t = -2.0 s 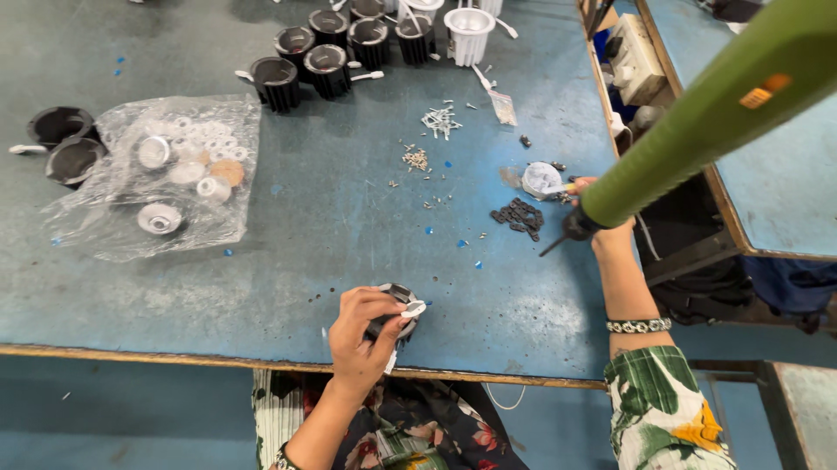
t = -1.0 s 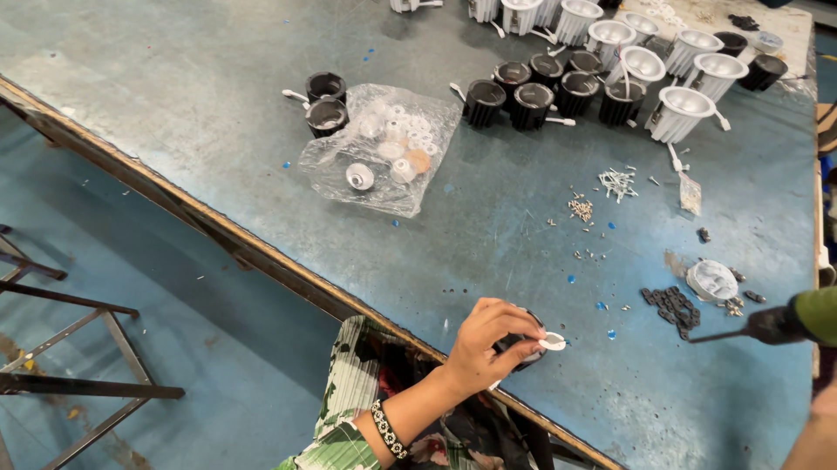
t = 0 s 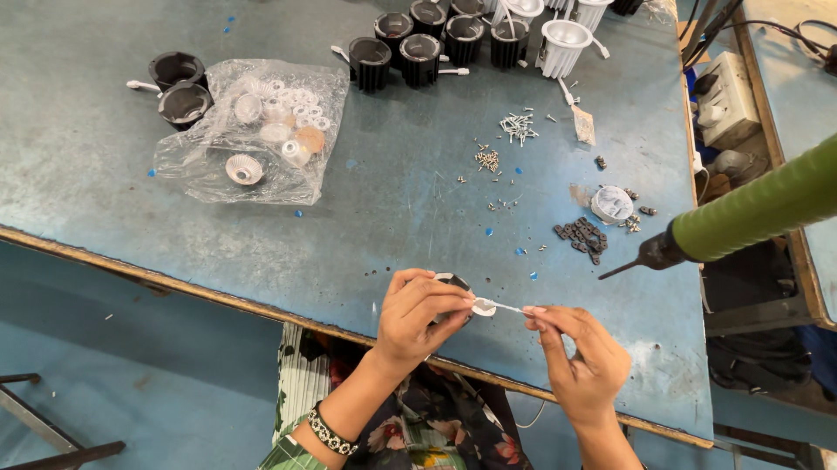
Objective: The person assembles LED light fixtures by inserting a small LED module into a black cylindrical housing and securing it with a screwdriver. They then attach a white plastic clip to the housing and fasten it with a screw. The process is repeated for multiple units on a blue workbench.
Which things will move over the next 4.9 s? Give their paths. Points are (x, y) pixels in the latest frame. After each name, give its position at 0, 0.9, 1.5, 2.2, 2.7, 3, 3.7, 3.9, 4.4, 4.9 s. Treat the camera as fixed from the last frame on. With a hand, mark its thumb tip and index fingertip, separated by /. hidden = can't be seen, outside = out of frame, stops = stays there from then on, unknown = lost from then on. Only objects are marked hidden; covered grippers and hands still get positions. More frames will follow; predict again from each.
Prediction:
round white LED module with cable: (483, 307) (482, 309) (483, 312) (485, 312) (485, 299) (483, 295) (454, 296) (469, 293) (478, 283) (460, 290)
thin paste applicator stick: (506, 308) (503, 313) (506, 314) (513, 313) (607, 245) (647, 215) hidden hidden hidden hidden
left hand: (471, 306)/(462, 303) (473, 311)/(463, 306) (473, 311)/(465, 309) (475, 313)/(468, 308) (473, 299)/(468, 292) (470, 296)/(467, 287) (447, 293)/(442, 283) (454, 295)/(450, 286) (465, 284)/(453, 263) (415, 300)/(405, 274)
right hand: (540, 317)/(540, 309) (532, 319)/(532, 313) (542, 321)/(537, 316) (556, 320)/(559, 317) (738, 243)/(739, 239) (661, 223)/(656, 214) (638, 232)/(653, 207) (698, 287)/(699, 275) (462, 335)/(499, 267) (424, 339)/(447, 274)

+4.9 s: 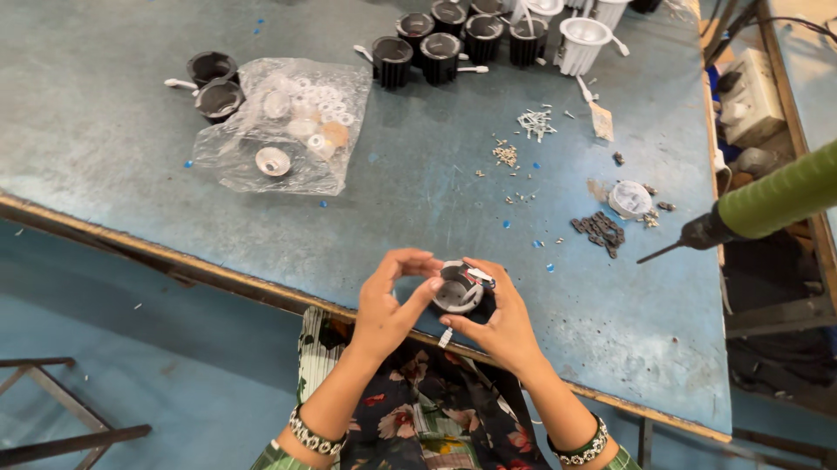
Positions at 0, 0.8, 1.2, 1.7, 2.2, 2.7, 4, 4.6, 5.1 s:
black cylindrical housing: (459, 291) (484, 332) (488, 333) (496, 327) (492, 319) (480, 314) (481, 324) (477, 314) (479, 309)
round white LED module with cable: (480, 275) (519, 335) (537, 343) (509, 343) (495, 336) (481, 325) (475, 340) (472, 323) (473, 308)
left hand: (436, 282)/(427, 257) (460, 360)/(470, 346) (467, 360)/(476, 340) (474, 361)/(480, 354) (474, 359)/(474, 356) (465, 369)/(470, 362) (461, 377)/(463, 370) (455, 373)/(450, 361) (467, 315)/(465, 305)
right hand: (444, 321)/(467, 260) (467, 376)/(495, 292) (470, 376)/(502, 294) (476, 363)/(510, 287) (472, 354)/(510, 283) (463, 343)/(496, 283) (460, 357)/(496, 293) (458, 342)/(495, 289) (453, 337)/(492, 284)

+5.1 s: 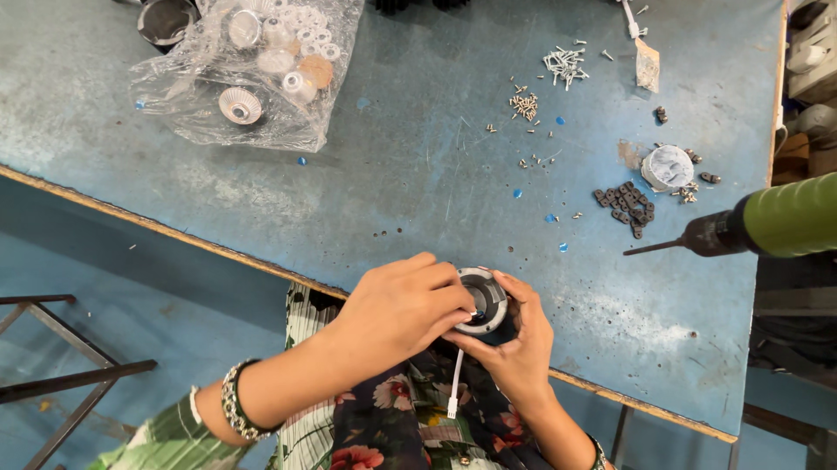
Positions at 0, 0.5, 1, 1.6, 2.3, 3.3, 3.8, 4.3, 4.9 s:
black cylindrical housing: (480, 303) (484, 310) (490, 317) (494, 315) (506, 305) (484, 307) (481, 289) (473, 295) (470, 296)
round white LED module with cable: (471, 315) hidden hidden hidden hidden (471, 309) (474, 306) (473, 308) (480, 298)
left hand: (463, 322)/(461, 310) (463, 312)/(475, 294) (463, 318)/(469, 307) (459, 321)/(464, 312) (469, 323)/(472, 313) (434, 360)/(465, 319) (447, 320)/(457, 311) (444, 324)/(456, 316) (443, 330)/(466, 313)
right hand: (447, 333)/(498, 275) (447, 335)/(500, 277) (449, 336)/(500, 279) (452, 338)/(500, 280) (458, 340)/(503, 281) (452, 344)/(497, 280) (454, 347)/(497, 279) (453, 345)/(491, 280) (466, 274)/(486, 220)

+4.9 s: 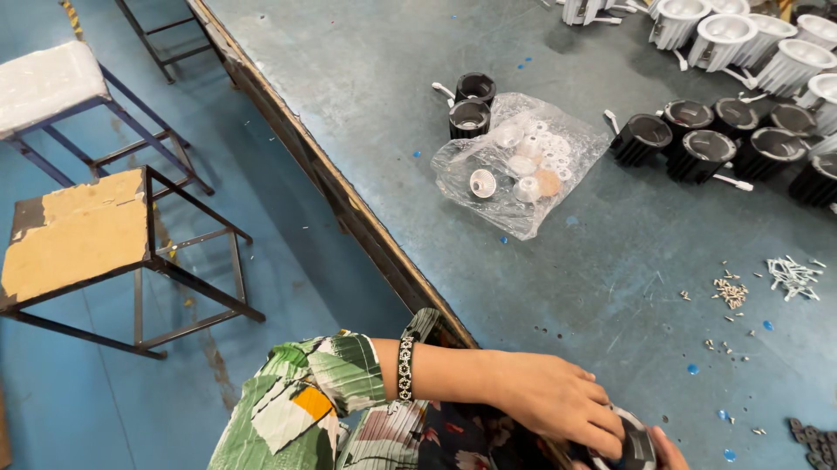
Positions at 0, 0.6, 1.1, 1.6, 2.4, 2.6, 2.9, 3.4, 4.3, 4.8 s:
black cylindrical housing: (625, 444) (641, 431) stops
small metal screw: hidden hidden hidden hidden hidden (716, 323) (688, 325) (634, 329) (649, 387) (652, 391)
left hand: (576, 459)/(610, 457) (669, 383)/(685, 354) (721, 329)/(726, 322) (718, 326)/(719, 321) (703, 312)/(705, 305) (708, 320)/(711, 312) (695, 299)/(703, 292) (629, 331)/(637, 321) (639, 382)/(655, 344) (644, 390)/(665, 350)
right hand: (609, 415)/(650, 374) outside outside outside outside unknown

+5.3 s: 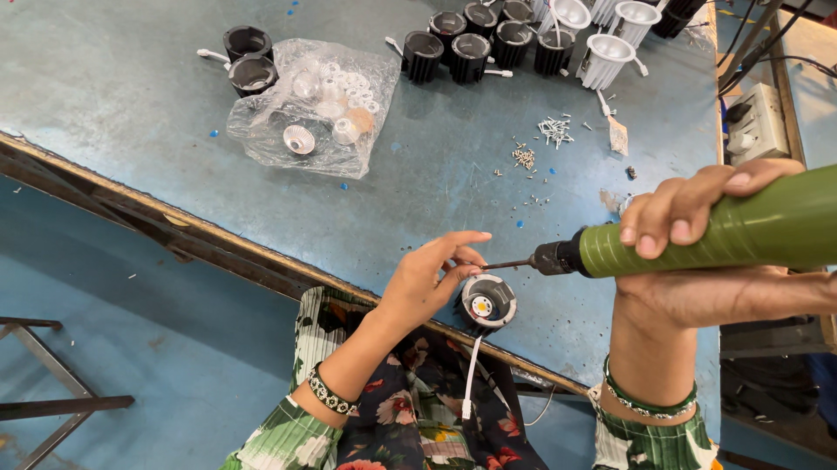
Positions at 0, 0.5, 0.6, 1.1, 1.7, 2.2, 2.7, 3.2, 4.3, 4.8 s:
green electric screwdriver: (726, 230) (724, 233) (723, 233) (712, 273) (670, 346) (648, 338) (654, 287) (692, 283) (793, 335) (779, 315)
small metal screw: (481, 268) (484, 271) (484, 272) (497, 288) (494, 303) (485, 293) hidden hidden hidden hidden
left hand: (473, 269)/(485, 234) (476, 271)/(488, 236) (476, 276)/(489, 238) (468, 332)/(473, 297) (456, 315)/(472, 314) (454, 313)/(474, 314) (460, 311)/(468, 314) (460, 308)/(473, 310) (504, 201)/(506, 197) (493, 199)/(497, 195)
right hand: outside/(719, 218) outside/(716, 220) outside/(712, 218) outside/(717, 240) (697, 331)/(706, 340) (657, 318)/(664, 309) (699, 279)/(613, 238) (748, 275)/(665, 240) outside/(736, 321) outside/(717, 310)

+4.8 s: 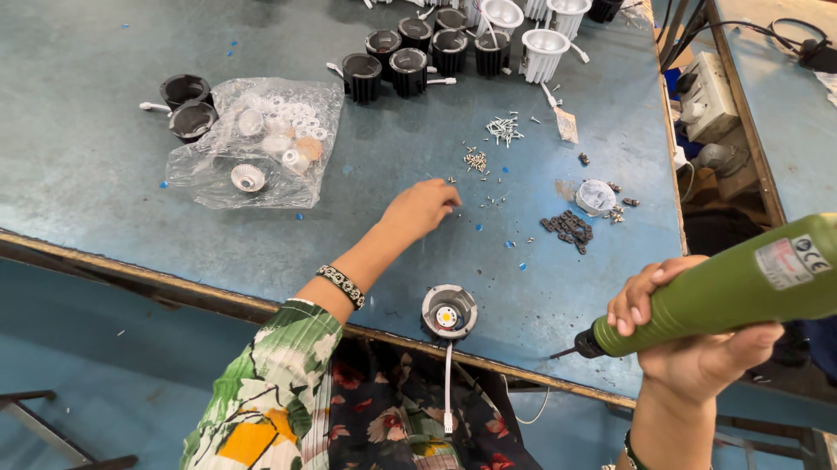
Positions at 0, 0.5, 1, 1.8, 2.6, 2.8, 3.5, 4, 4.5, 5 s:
green electric screwdriver: (732, 290) (741, 297) (690, 284) (671, 286) (597, 265) (586, 261) (542, 219) (551, 203) (584, 234) (642, 288)
small metal screw: (456, 213) (456, 249) (456, 303) (455, 312) (420, 317) (417, 314) (417, 303) (416, 306) hidden hidden
left hand: (451, 209)/(454, 204) (459, 217)/(453, 210) (447, 304)/(444, 284) (446, 311)/(451, 287) (446, 361)/(440, 286) (444, 360)/(439, 286) (444, 359)/(438, 288) (443, 361)/(438, 287) (434, 355)/(425, 282) (434, 362)/(435, 312)
right hand: (782, 343)/(662, 296) (805, 352)/(676, 301) outside/(698, 265) outside/(680, 267) (701, 326)/(564, 272) (691, 310)/(557, 264) (632, 236)/(509, 236) (650, 226)/(508, 221) (686, 243)/(581, 209) (670, 282)/(689, 295)

